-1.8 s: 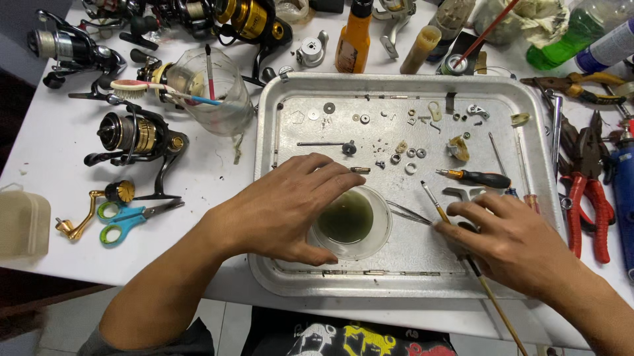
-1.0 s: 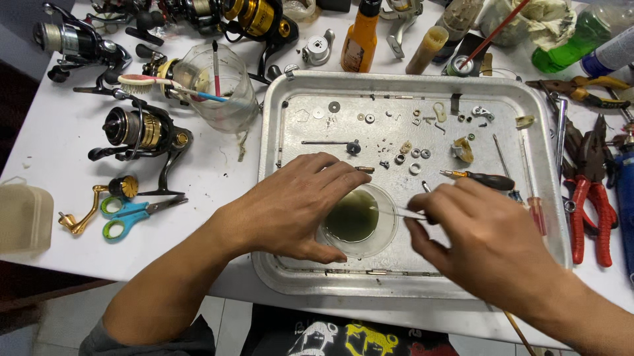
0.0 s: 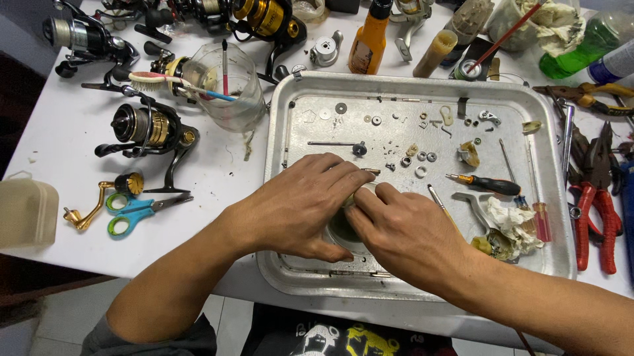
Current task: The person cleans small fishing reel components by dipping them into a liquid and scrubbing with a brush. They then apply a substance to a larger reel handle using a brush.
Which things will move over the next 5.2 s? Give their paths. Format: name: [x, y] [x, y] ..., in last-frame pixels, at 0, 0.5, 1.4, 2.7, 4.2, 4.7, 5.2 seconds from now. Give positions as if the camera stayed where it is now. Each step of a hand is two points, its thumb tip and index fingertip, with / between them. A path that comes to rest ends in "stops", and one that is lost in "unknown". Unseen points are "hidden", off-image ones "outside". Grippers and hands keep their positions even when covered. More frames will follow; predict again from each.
metal tweezers: hidden hidden hidden hidden [373, 199] [363, 203] [359, 203]
right hand: [370, 218]/[360, 216] [368, 221]/[360, 217] [369, 219]/[362, 220] [380, 211]/[376, 220] [389, 208]/[377, 212] [389, 210]/[381, 213] [378, 215]/[374, 218]

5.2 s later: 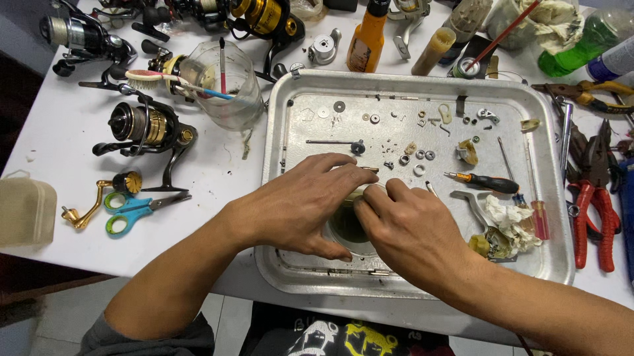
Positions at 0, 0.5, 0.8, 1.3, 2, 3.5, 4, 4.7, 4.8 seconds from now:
clear plastic cup of green liquid: [355, 222] [355, 220] [355, 220] [357, 216] [345, 216] [352, 223] [361, 213] [367, 227] [367, 228]
metal tweezers: [357, 201] [353, 202] [351, 202] [374, 203] [388, 156] [358, 212] [385, 209] [364, 205] [362, 210]
left hand: [348, 263]/[373, 180] [348, 262]/[371, 180] [348, 263]/[372, 179] [342, 259]/[364, 176] [331, 259]/[347, 183] [343, 266]/[370, 185] [356, 269]/[361, 179] [344, 274]/[378, 181] [346, 272]/[376, 180]
right hand: [376, 213]/[372, 217] [377, 211]/[371, 215] [374, 212]/[373, 217] [381, 205]/[382, 202] [396, 162]/[405, 159] [375, 212]/[376, 214] [391, 216]/[389, 206] [397, 200]/[377, 201] [396, 201]/[378, 203]

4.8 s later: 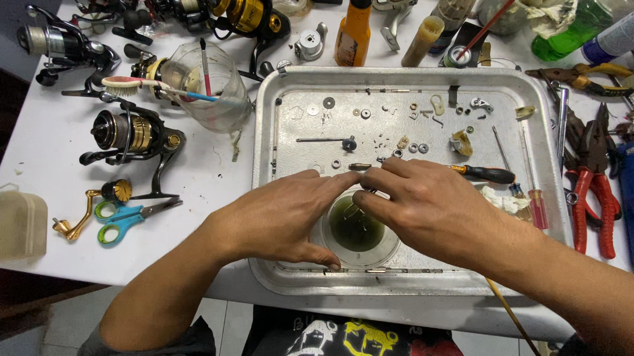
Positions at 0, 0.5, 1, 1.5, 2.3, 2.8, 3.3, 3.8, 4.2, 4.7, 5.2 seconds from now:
clear plastic cup of green liquid: [360, 226] [355, 224] [349, 227] [346, 231] [343, 230] [342, 231] [342, 230] [341, 230] [341, 230] [349, 225] [361, 220]
metal tweezers: [355, 209] [376, 220] [371, 213] [365, 204] hidden hidden [350, 212] [353, 209] [355, 207] [358, 204] [390, 220]
left hand: [340, 273]/[367, 178] [346, 276]/[324, 201] [332, 279]/[360, 180] [326, 283]/[360, 189] [334, 285]/[348, 199] [334, 284]/[345, 201] [335, 284]/[353, 183] [335, 283]/[350, 187] [337, 282]/[346, 189] [343, 273]/[359, 185] [350, 264]/[373, 184]
right hand: [388, 198]/[370, 201] [392, 221]/[388, 209] [381, 209]/[375, 210] [375, 206]/[361, 209] [373, 215]/[371, 221] [369, 216]/[370, 219] [374, 209]/[372, 217] [372, 217]/[370, 219] [368, 212]/[369, 216] [372, 203]/[381, 206] [399, 225]/[404, 220]

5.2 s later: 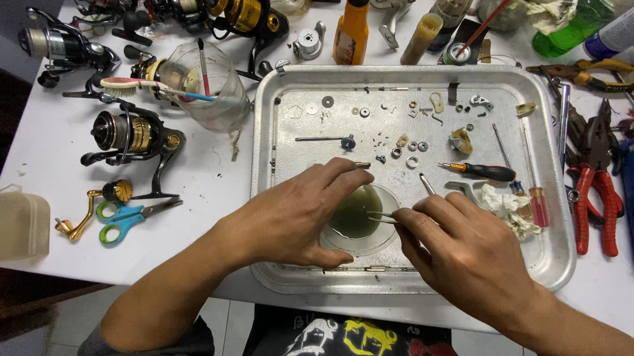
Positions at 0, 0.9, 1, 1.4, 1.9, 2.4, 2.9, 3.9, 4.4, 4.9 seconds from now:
clear plastic cup of green liquid: [359, 218] [363, 210] [365, 213] [358, 217] [356, 217] [353, 215] [353, 219] [364, 228] [372, 267] [368, 268]
metal tweezers: [387, 218] [389, 213] [384, 211] [364, 208] [366, 210] [368, 212] [375, 214] [391, 218] [396, 248] [397, 256]
left hand: [347, 262]/[370, 181] [341, 248]/[368, 171] [343, 250]/[369, 173] [339, 248]/[366, 180] [333, 247]/[364, 180] [323, 241]/[357, 180] [321, 242]/[354, 181] [355, 275]/[392, 178] [350, 318]/[408, 214] [356, 319]/[413, 220]
right hand: [397, 222]/[401, 217] [396, 216]/[399, 210] [390, 214]/[395, 210] [389, 206]/[386, 219] [374, 197]/[371, 203] [376, 214]/[383, 215] [379, 191]/[376, 199] [408, 225]/[399, 215] [416, 254]/[407, 242] [417, 264]/[412, 252]

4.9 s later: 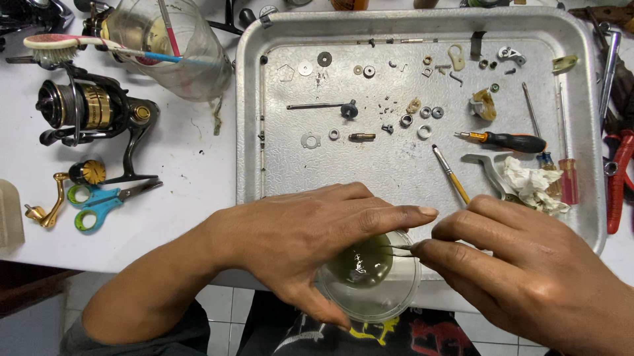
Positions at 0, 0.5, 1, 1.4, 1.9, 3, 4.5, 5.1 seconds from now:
clear plastic cup of green liquid: [368, 271] [368, 266] [358, 265] [354, 265] [352, 263] [357, 257] [359, 251] [370, 248]
metal tweezers: [403, 250] [398, 240] hidden hidden hidden hidden [375, 248] [396, 239]
left hand: [353, 328]/[425, 213] [353, 321]/[423, 205] [350, 319]/[414, 190] [347, 317]/[412, 187] [342, 313]/[406, 183] [345, 306]/[406, 176] [343, 299]/[401, 176] [357, 306]/[413, 181]
right hand: [426, 260]/[421, 247] [433, 248]/[416, 236] [383, 291]/[386, 278] [373, 277]/[382, 277] [366, 283]/[377, 280] [370, 269]/[377, 260] [394, 259]/[389, 248] [424, 241]/[415, 233]

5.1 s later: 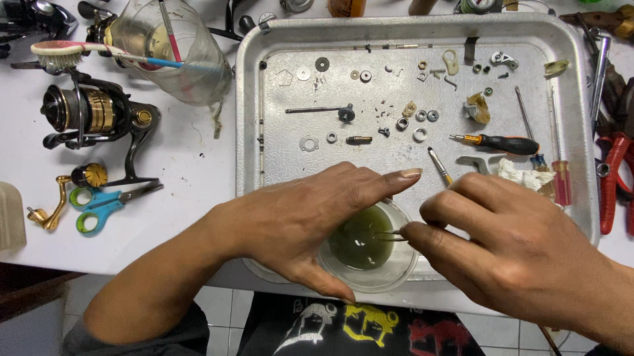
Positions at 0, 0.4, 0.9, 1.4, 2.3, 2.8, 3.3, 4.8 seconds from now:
clear plastic cup of green liquid: [368, 244] [369, 231] [367, 220] [367, 219] [361, 213] [360, 211] [362, 211] [357, 214]
metal tweezers: [393, 235] [390, 225] [387, 214] [385, 211] [397, 209] [404, 208] [394, 209] hidden
left hand: [355, 301]/[408, 178] [369, 283]/[409, 172] [380, 270]/[405, 158] [380, 270]/[405, 156] [372, 270]/[392, 142] [370, 269]/[387, 154] [373, 268]/[384, 168] [372, 266]/[378, 166]
right hand: [420, 237]/[411, 230] [418, 222]/[428, 248] [413, 214]/[418, 236] [407, 214]/[414, 231] [406, 213]/[412, 207] [421, 218]/[418, 205] [412, 216]/[421, 223] [385, 189]/[387, 202]

